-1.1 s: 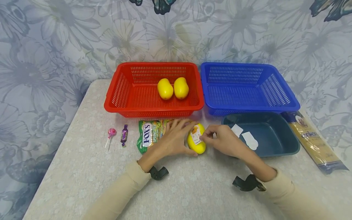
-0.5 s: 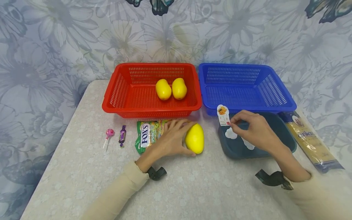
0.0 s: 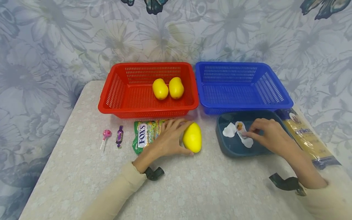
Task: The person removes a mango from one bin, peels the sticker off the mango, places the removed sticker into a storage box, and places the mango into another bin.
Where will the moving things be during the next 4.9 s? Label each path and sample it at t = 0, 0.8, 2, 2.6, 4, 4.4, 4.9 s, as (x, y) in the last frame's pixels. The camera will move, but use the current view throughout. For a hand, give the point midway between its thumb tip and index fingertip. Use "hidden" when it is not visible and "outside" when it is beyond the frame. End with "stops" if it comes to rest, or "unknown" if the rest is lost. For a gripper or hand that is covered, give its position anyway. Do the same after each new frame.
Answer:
yellow mango: (193, 137) (193, 137) (192, 138) (192, 138) (187, 137) (177, 128) (160, 112)
white printed fruit sticker: (241, 129) (234, 124) (236, 138) stops
left hand: (189, 137) (189, 137) (189, 137) (189, 137) (184, 136) (172, 129) (155, 113)
right hand: (242, 135) (239, 134) (217, 115) (202, 109) (189, 108) stops

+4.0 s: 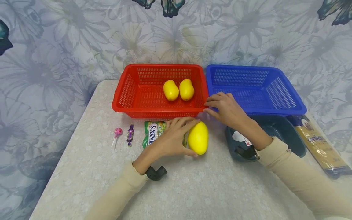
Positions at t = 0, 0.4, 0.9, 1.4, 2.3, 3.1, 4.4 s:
yellow mango: (198, 138) (189, 130) (172, 113) (162, 101) (154, 86) (155, 90) (158, 92)
left hand: (194, 138) (184, 130) (168, 114) (158, 102) (150, 85) (151, 89) (154, 89)

